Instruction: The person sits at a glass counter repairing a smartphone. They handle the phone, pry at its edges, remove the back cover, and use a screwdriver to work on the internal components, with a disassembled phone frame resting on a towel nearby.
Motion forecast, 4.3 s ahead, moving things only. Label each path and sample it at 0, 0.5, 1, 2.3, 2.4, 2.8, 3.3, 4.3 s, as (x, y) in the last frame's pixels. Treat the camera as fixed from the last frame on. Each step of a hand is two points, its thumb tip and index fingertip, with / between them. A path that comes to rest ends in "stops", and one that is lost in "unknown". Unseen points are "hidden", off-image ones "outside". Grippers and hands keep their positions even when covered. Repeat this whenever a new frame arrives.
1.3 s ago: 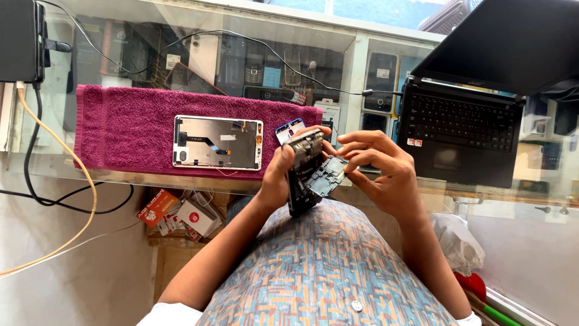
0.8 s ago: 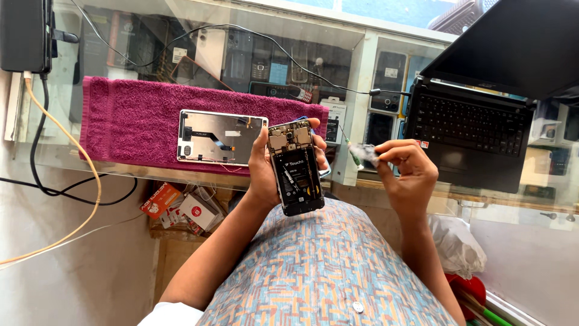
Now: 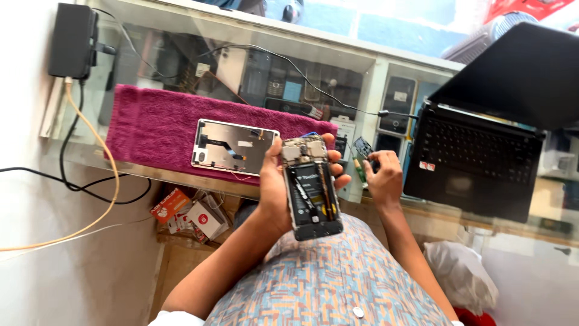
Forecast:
opened smartphone with exposed battery: (311, 187) (340, 190) (339, 188) (320, 162) (320, 160) (314, 172) (322, 179) (324, 171)
left hand: (274, 136)/(327, 137) (317, 130)/(371, 144) (321, 147)/(365, 140) (324, 173)/(330, 124) (323, 173)/(329, 122) (302, 160)/(328, 122) (303, 167)/(343, 132) (316, 161)/(342, 129)
right hand: (365, 161)/(371, 156) (461, 282)/(457, 285) outside (324, 184)/(326, 178) (323, 182)/(327, 176) (328, 180)/(325, 172) (336, 171)/(335, 165) (333, 158)/(335, 153)

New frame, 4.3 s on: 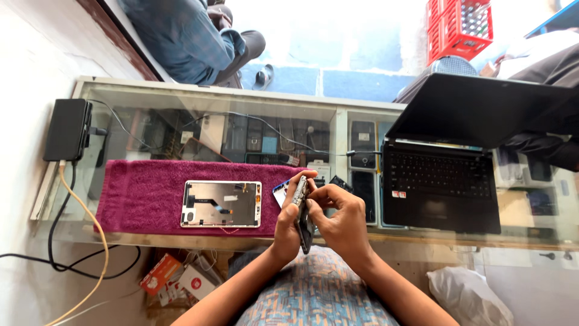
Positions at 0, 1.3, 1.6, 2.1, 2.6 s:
opened smartphone with exposed battery: (302, 214) (325, 228) (327, 226) (326, 225) (318, 218)
left hand: (293, 206)/(313, 175) (310, 186)/(340, 182) (312, 186)/(340, 182) (310, 186)/(339, 184) (301, 181)/(329, 178)
right hand: (309, 200)/(311, 196) (403, 204)/(394, 191) (409, 209)/(396, 198) (412, 209)/(385, 200) (423, 209)/(388, 199)

